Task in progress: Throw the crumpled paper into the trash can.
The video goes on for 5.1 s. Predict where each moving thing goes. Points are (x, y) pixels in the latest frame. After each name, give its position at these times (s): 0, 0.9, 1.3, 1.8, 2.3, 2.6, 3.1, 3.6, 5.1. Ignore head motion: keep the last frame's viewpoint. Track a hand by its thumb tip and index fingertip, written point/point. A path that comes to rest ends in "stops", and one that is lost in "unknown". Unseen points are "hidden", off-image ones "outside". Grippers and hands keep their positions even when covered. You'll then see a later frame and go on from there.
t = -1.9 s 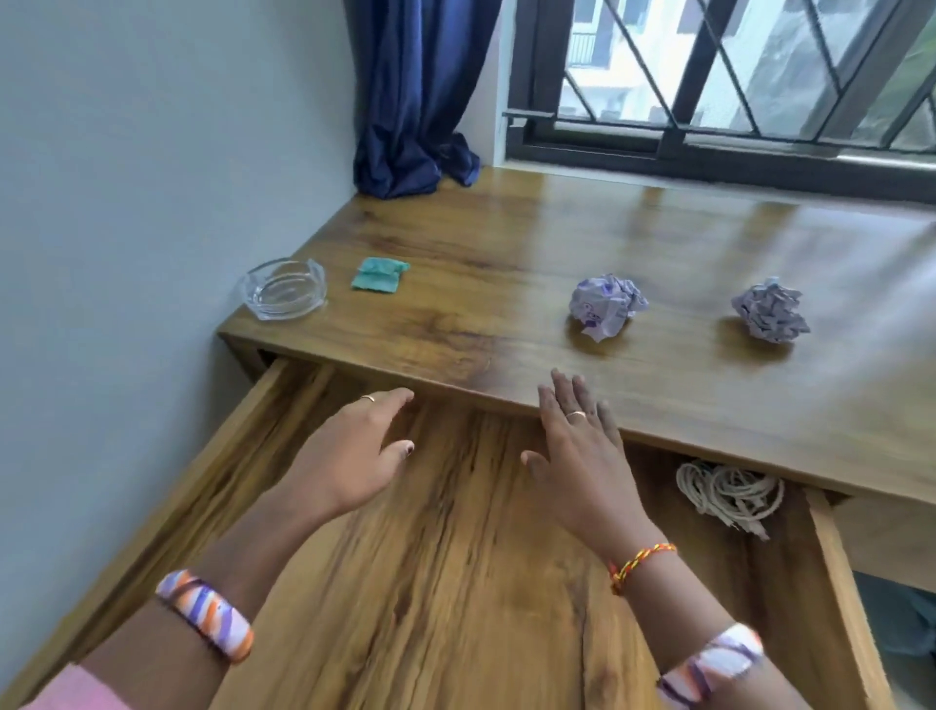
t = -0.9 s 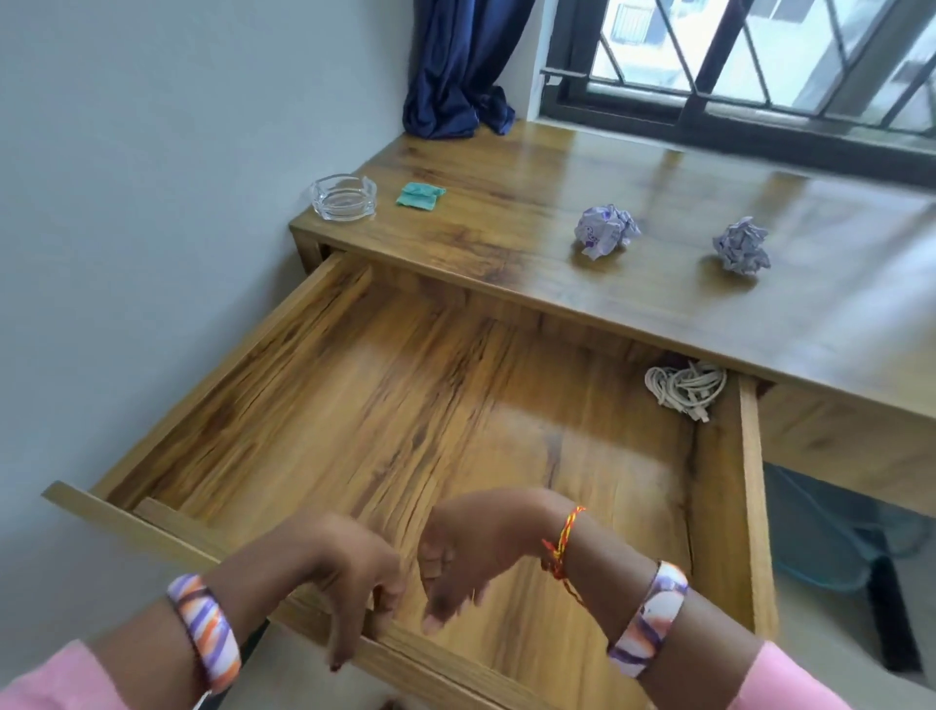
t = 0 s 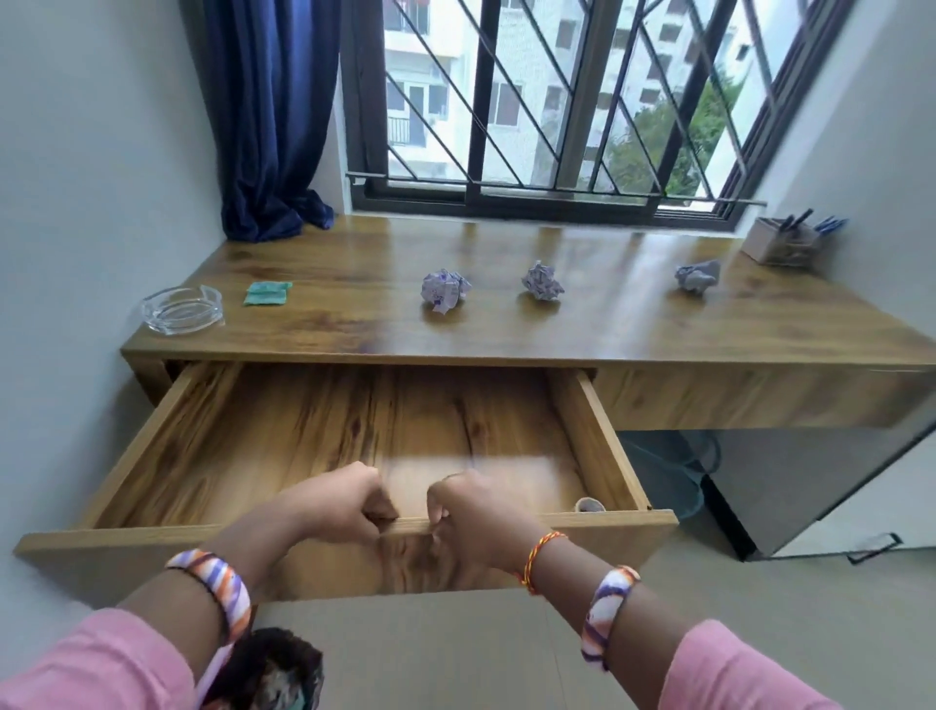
wooden drawer: (373, 476) (392, 413) (408, 395) (424, 387) stops
crumpled paper ball with purple ink: (445, 290) (445, 290) (445, 290) (445, 290) (445, 290) (445, 290) (458, 301) (322, 372) hidden
crumpled paper ball: (543, 283) (543, 283) (543, 283) (543, 283) (543, 283) (543, 283) (520, 290) (398, 371) hidden
left hand: (380, 534)/(396, 535) (385, 386)/(391, 357) (378, 359)/(385, 361) (375, 373)/(387, 359) (406, 340)/(405, 330) (478, 294)/(459, 277) (466, 305)/(449, 311) (350, 341)/(333, 365) (533, 289)/(535, 289)
right hand: (440, 520)/(431, 514) (477, 404)/(458, 373) (467, 357)/(451, 348) (471, 357)/(454, 362) (453, 363)/(460, 362) (510, 290)/(515, 257) (525, 302)/(513, 291) (385, 379)/(394, 356) (528, 303)/(527, 296)

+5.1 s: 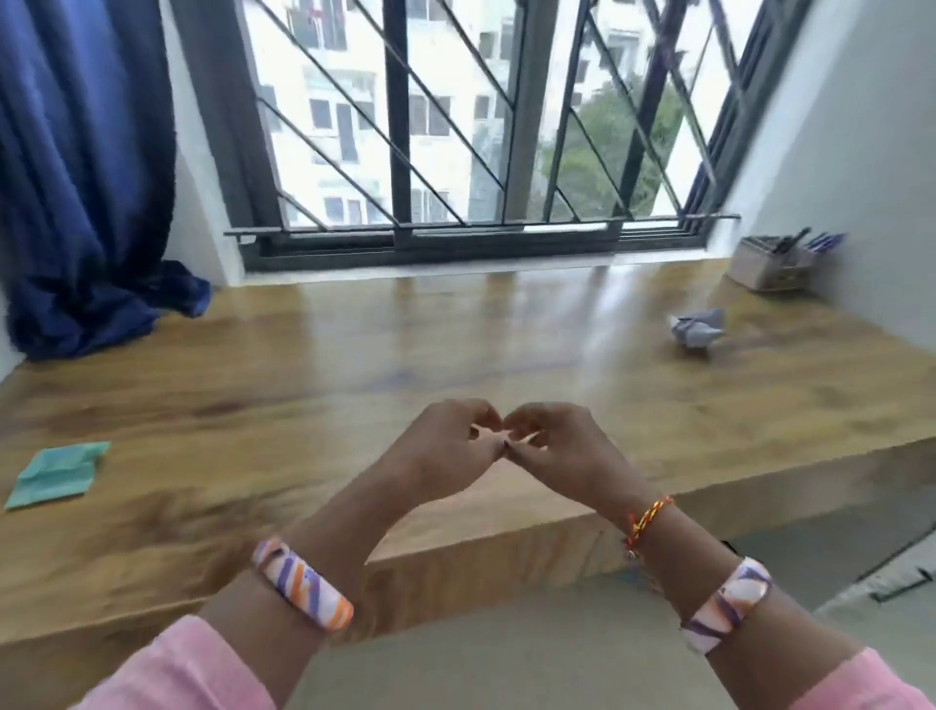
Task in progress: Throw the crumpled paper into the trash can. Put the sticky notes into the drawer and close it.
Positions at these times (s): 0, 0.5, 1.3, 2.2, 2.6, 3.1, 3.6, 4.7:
loosely crumpled paper: (696, 329) (696, 329) (296, 446) outside outside hidden hidden hidden
creased green paper scrap: (57, 474) (72, 469) (91, 462) outside outside outside outside hidden
left hand: (504, 432)/(506, 425) (625, 345)/(624, 341) (137, 452)/(106, 452) outside outside outside unknown
right hand: (498, 450)/(493, 432) (683, 331)/(686, 301) (271, 451)/(277, 440) outside outside outside unknown

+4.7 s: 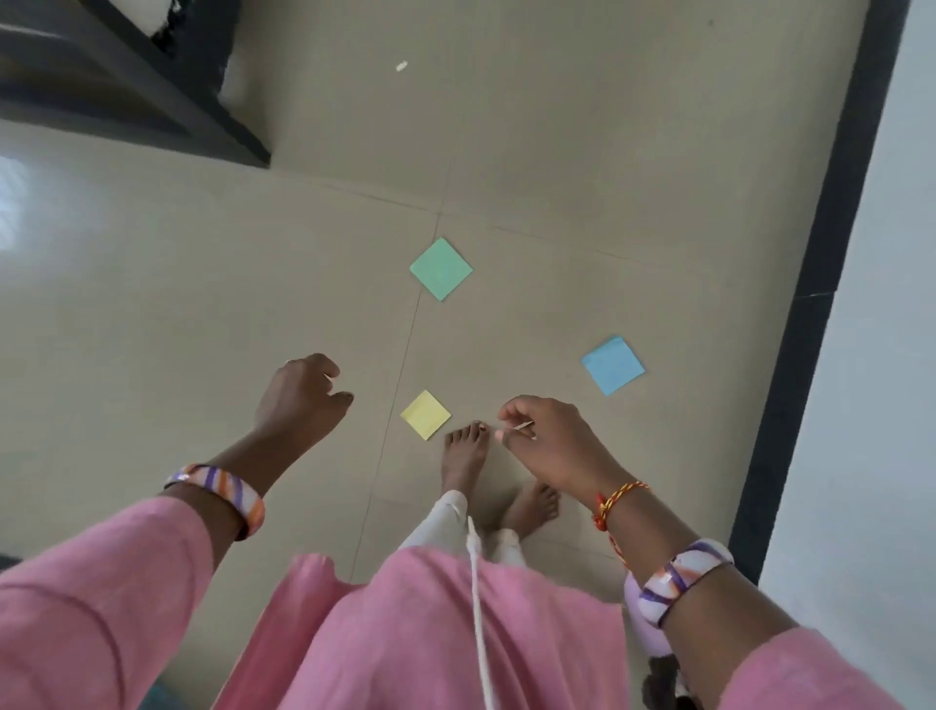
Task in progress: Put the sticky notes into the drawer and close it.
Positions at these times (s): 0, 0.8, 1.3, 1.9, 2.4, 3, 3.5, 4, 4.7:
blue sticky note: (613, 365) (539, 367) (489, 370) (430, 352) (425, 375) (190, 575) hidden hidden hidden
yellow sticky note: (426, 414) (431, 412) (464, 367) (403, 357) (397, 390) (127, 639) hidden hidden hidden
green sticky note: (440, 269) (440, 269) (440, 269) (439, 270) (442, 351) (175, 520) hidden hidden hidden
left hand: (345, 395)/(335, 372) (442, 418)/(413, 408) (464, 375)/(464, 369) (419, 357)/(415, 351) (408, 383)/(409, 381) (127, 650)/(132, 637) unknown

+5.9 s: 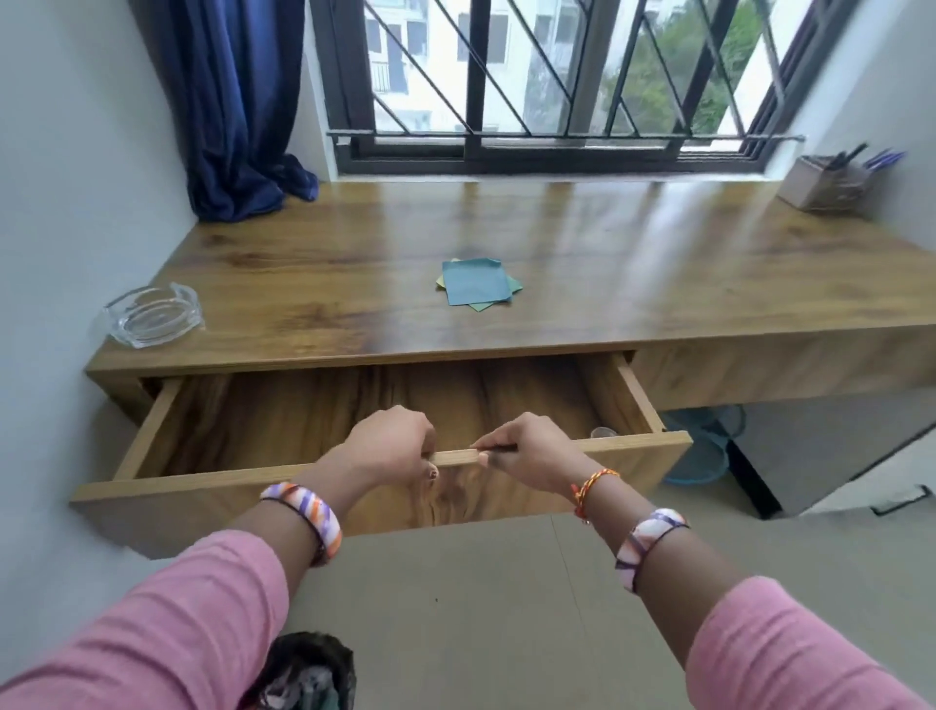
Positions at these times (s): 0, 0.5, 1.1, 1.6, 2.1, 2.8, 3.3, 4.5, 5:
wooden drawer: (395, 439) (402, 484) (396, 522) (396, 520) (406, 543) stops
blue sticky note: (477, 281) (477, 281) (477, 281) (477, 281) (477, 281) (471, 305) (508, 488) outside outside
yellow sticky note: (442, 280) (442, 280) (442, 280) (442, 280) (442, 280) (459, 274) (471, 468) (522, 668) outside
green sticky note: (497, 293) (497, 293) (497, 293) (497, 293) (497, 293) (477, 337) (443, 533) outside outside
left hand: (438, 468)/(429, 455) (456, 678)/(448, 620) outside outside (446, 322)/(450, 332) (456, 308)/(439, 287) (425, 500)/(433, 498) (487, 679)/(509, 631) outside/(431, 635)
right hand: (480, 453)/(472, 448) (512, 645)/(505, 622) outside outside (511, 391)/(508, 396) (474, 307)/(485, 292) (508, 499)/(512, 480) outside/(596, 627) outside/(581, 641)

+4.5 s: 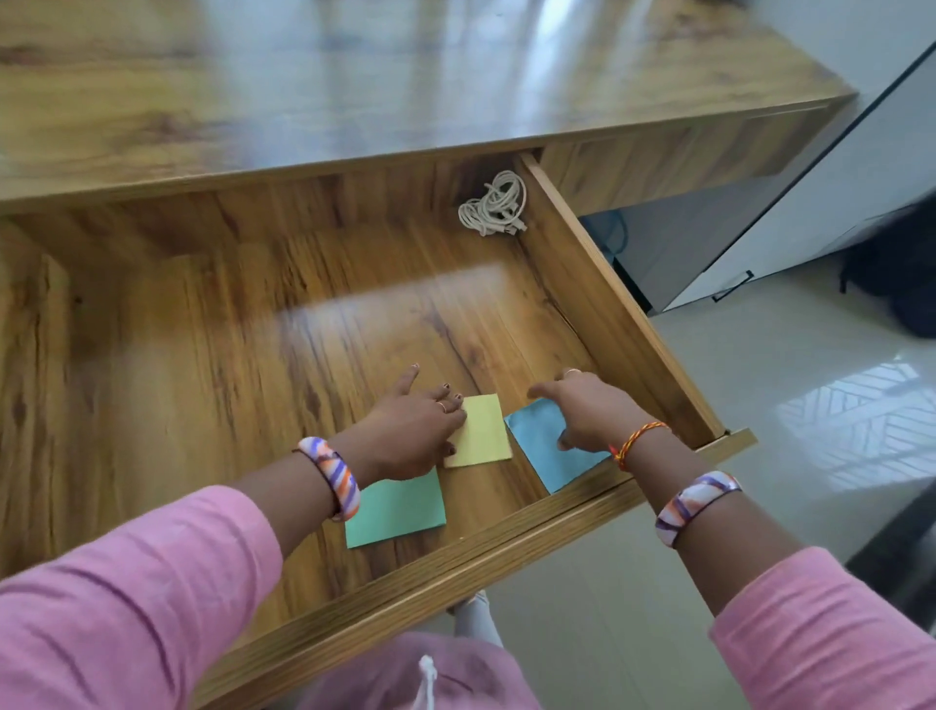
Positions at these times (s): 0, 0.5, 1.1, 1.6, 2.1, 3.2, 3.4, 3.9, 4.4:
yellow sticky note: (477, 430) (471, 485) (481, 482) (488, 481) stops
green sticky note: (393, 502) (388, 503) (400, 532) (399, 517) (415, 509) (412, 520) stops
left hand: (450, 442)/(461, 409) (379, 492)/(394, 428) (454, 477)/(470, 430) (406, 481)/(401, 429) (407, 493)/(406, 437) (428, 496)/(482, 472) (427, 498)/(481, 474) (479, 522)/(467, 474) (437, 563)/(436, 519)
right hand: (563, 443)/(530, 389) (548, 454)/(520, 402) (536, 447)/(514, 402) (537, 447)/(516, 403) (545, 447)/(517, 408) (551, 444)/(522, 410) (549, 445)/(522, 410) (509, 464)/(502, 432) (492, 538)/(473, 515)

